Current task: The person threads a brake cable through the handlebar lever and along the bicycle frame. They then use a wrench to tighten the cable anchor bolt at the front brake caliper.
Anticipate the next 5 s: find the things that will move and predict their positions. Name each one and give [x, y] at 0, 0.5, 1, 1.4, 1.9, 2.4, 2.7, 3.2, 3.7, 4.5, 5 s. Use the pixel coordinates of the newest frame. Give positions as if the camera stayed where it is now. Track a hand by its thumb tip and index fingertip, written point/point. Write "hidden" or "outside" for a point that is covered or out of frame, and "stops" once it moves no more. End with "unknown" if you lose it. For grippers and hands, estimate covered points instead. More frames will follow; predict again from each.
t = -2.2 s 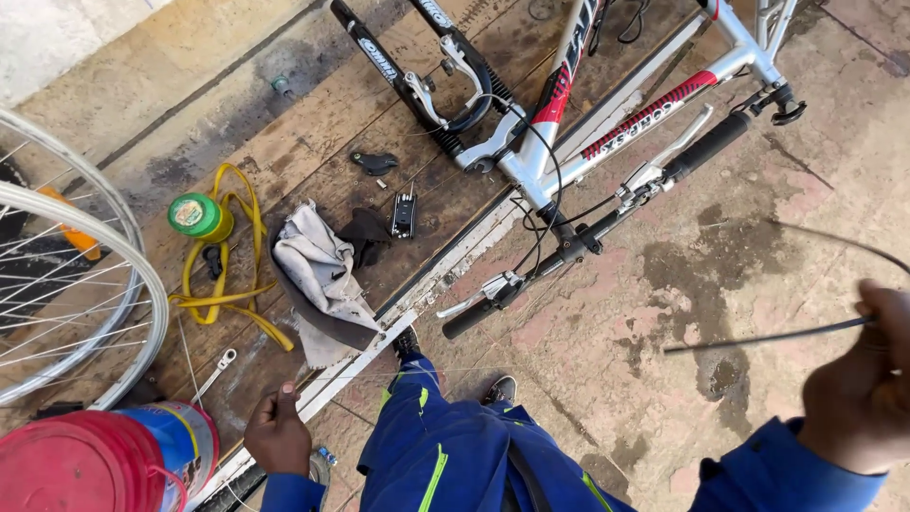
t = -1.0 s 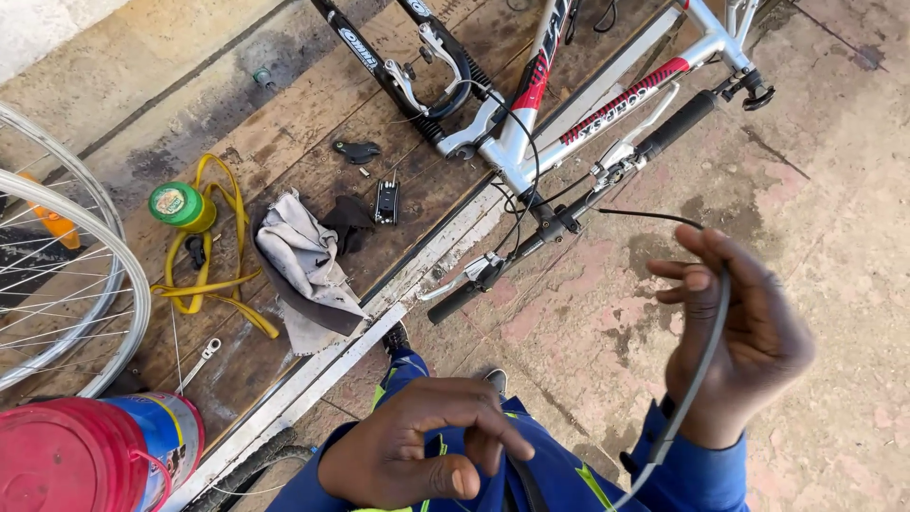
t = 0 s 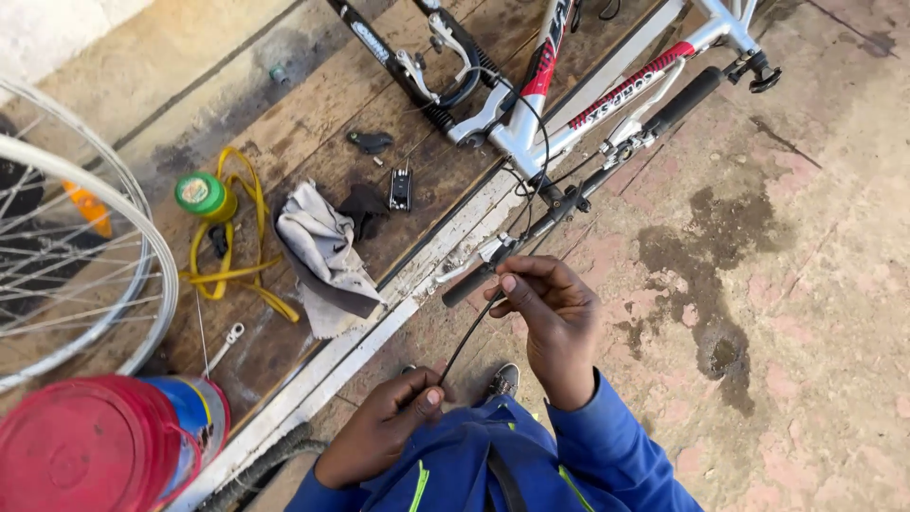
black cable housing: [502, 292] [476, 288] [512, 280] [494, 249] [507, 251] [512, 259] [541, 250] [549, 248] [555, 236] [536, 196] [535, 189]
thin steel inner cable: [427, 398] [355, 382] [376, 368] [382, 367] [405, 379] [507, 381] [551, 355] [650, 268] hidden hidden [659, 165]
left hand: [440, 389]/[443, 411] [343, 391]/[363, 412] [345, 394]/[366, 383] [352, 396]/[369, 385] [376, 394]/[391, 391] [494, 370]/[509, 374] [541, 356]/[550, 351] [551, 227]/[555, 214] [580, 169]/[581, 157] [568, 173]/[578, 175] [571, 181]/[568, 188]
right hand: [505, 281]/[508, 267] [437, 317]/[470, 309] [515, 273]/[526, 248] [496, 234]/[511, 236] [509, 238]/[515, 247] [496, 298]/[516, 290] [563, 284]/[565, 288] [597, 270]/[603, 270] [573, 240]/[579, 225] [550, 221]/[549, 210] [547, 218]/[543, 183]

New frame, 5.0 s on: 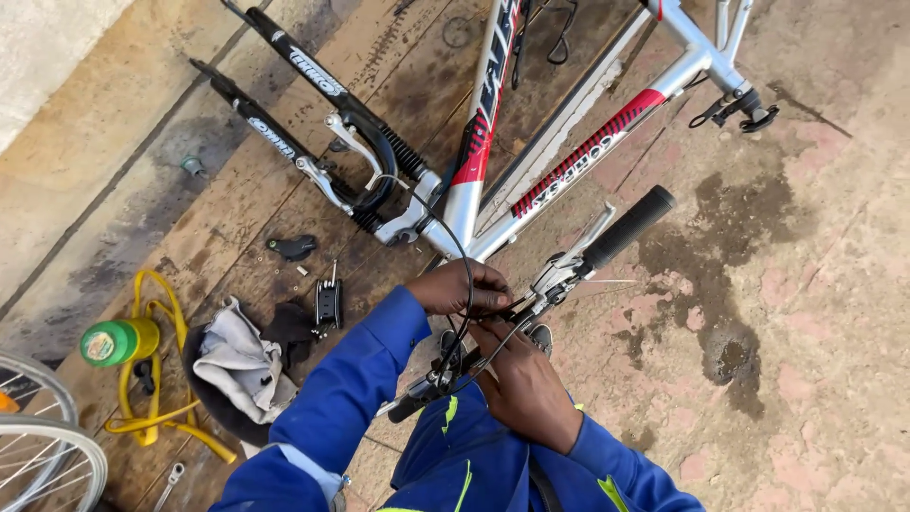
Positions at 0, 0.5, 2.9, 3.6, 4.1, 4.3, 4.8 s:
black cable housing: [464, 324] [479, 301] [473, 305] [452, 284] [443, 281] [445, 280] [438, 286]
thin steel inner cable: [609, 282] [660, 296] [521, 246] [513, 248] [513, 242] [510, 244] [530, 269]
left hand: [507, 304]/[506, 306] [488, 235]/[486, 228] [476, 260]/[478, 255] [444, 277]/[458, 271] [421, 299]/[433, 277] [426, 304]/[435, 289] [433, 316]/[437, 294]
right hand: [474, 370]/[468, 325] [628, 299]/[660, 279] [650, 257]/[656, 233] [531, 243]/[526, 241] [534, 234]/[528, 235] [536, 239]/[531, 240] [544, 261]/[538, 261]

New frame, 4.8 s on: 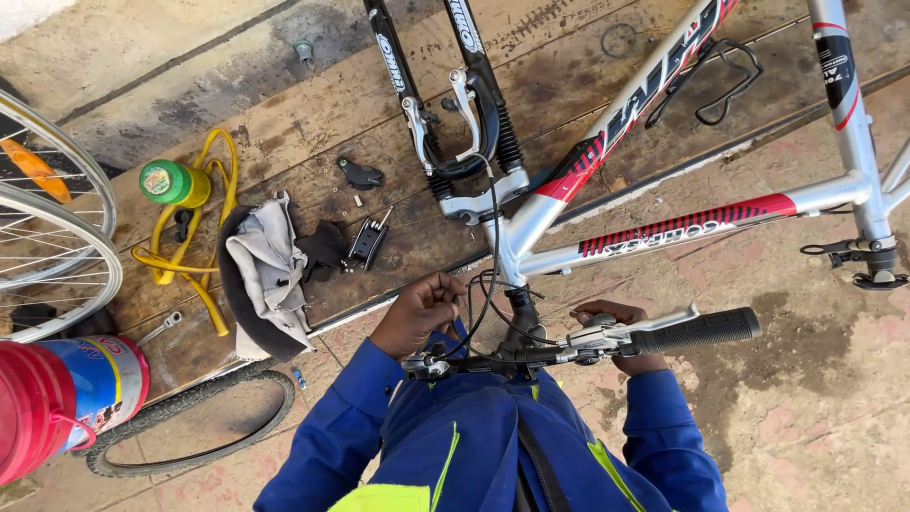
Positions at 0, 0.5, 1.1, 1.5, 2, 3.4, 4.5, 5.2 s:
black cable housing: [471, 284] [504, 285] [530, 275] [528, 279] [531, 278] [516, 283] hidden hidden
thin steel inner cable: [562, 310] [610, 287] [565, 271] [572, 269] [577, 267] [655, 253] [675, 250] [671, 260]
left hand: [452, 309]/[465, 290] [483, 317]/[475, 290] [535, 281]/[535, 270] [520, 275]/[506, 277] [525, 276]/[505, 289] [502, 273]/[506, 273] [665, 245]/[659, 263] [657, 250]/[643, 262]
right hand: [578, 310]/[573, 307] [623, 289]/[620, 285] [582, 279]/[574, 274] [584, 275]/[578, 270] [589, 274]/[584, 271] [688, 257]/[687, 259] [806, 322]/[754, 292] [658, 372]/[654, 325]

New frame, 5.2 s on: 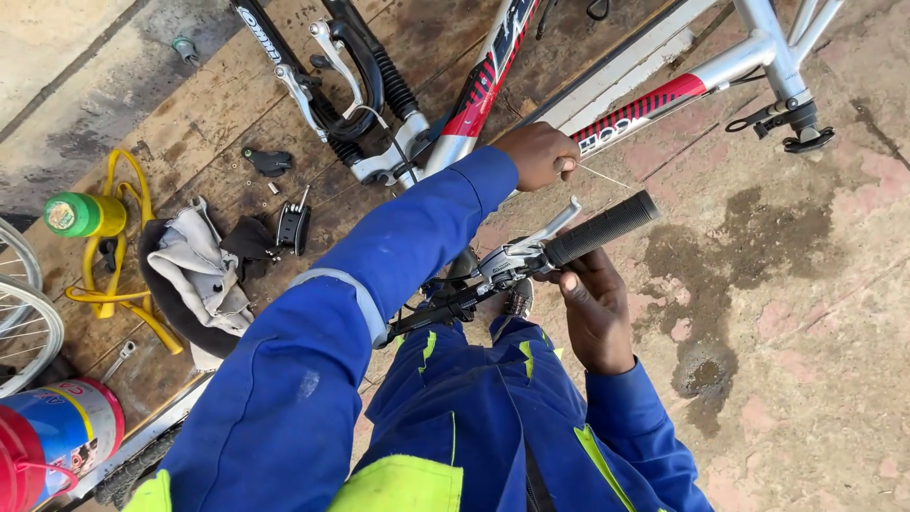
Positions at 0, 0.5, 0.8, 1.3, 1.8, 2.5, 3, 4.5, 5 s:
right hand: [565, 277]/[561, 234] [602, 281]/[582, 230] [600, 276]/[578, 225] [603, 262]/[574, 224] [598, 263]/[561, 219] [532, 249]/[561, 225] [514, 215]/[561, 216] [530, 217]/[562, 206] [538, 224]/[561, 222]

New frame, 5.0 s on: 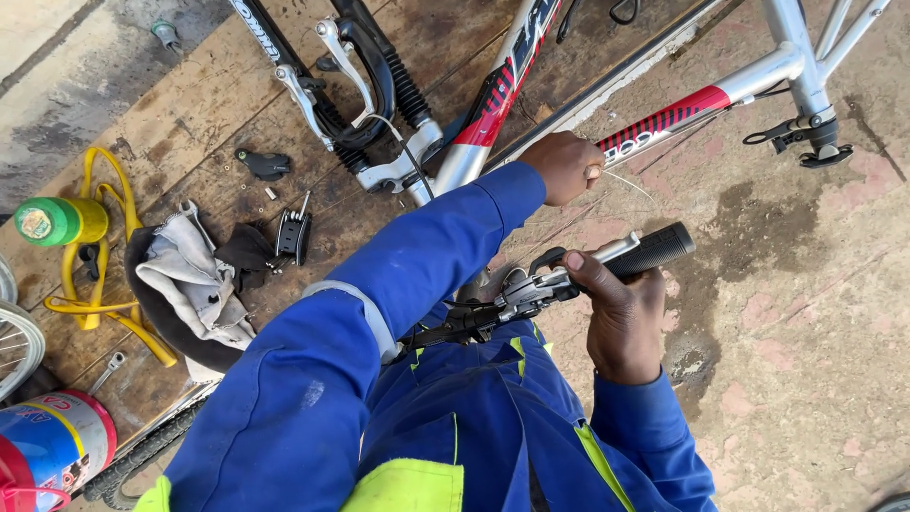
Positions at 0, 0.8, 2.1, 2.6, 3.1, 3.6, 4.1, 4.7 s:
thin steel inner cable: [609, 174] [608, 174] [606, 174] [611, 170] [625, 168] [631, 164] [641, 166] [641, 168]
left hand: [598, 169]/[585, 189] [595, 169]/[584, 189] [585, 167]/[577, 187] [594, 160]/[585, 184] [602, 161]/[597, 181] [606, 157]/[601, 178] [626, 157]/[619, 180] [627, 162]/[617, 182]
right hand: [568, 256]/[589, 252] [573, 257]/[602, 255] [576, 290]/[673, 237] [582, 290]/[671, 236] [581, 291]/[674, 232] [584, 291]/[679, 236] [603, 298]/[574, 263] [588, 278]/[601, 259]

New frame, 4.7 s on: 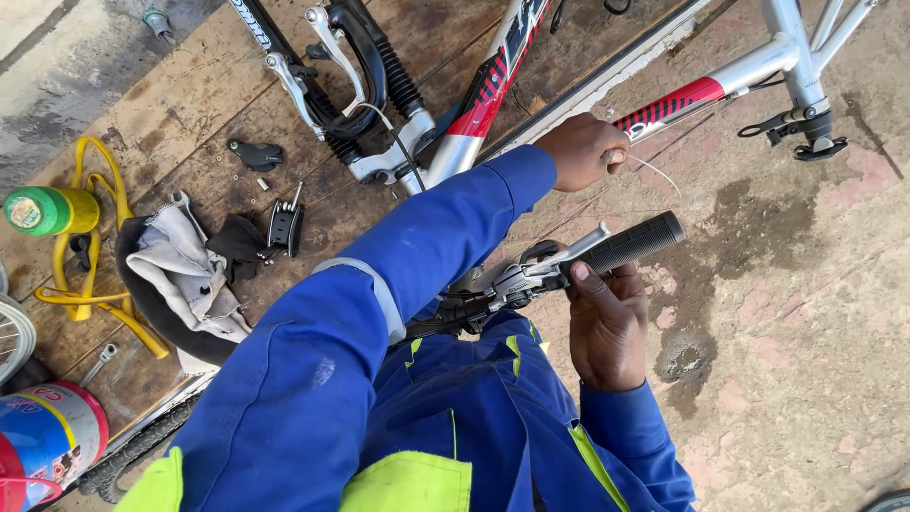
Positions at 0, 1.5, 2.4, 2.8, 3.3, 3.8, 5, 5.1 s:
right hand: [578, 266]/[591, 247] [570, 266]/[589, 233] [576, 265]/[594, 236] [577, 261]/[582, 238] [571, 265]/[597, 227] [577, 264]/[568, 248] [557, 294]/[572, 238] [563, 289]/[580, 239]

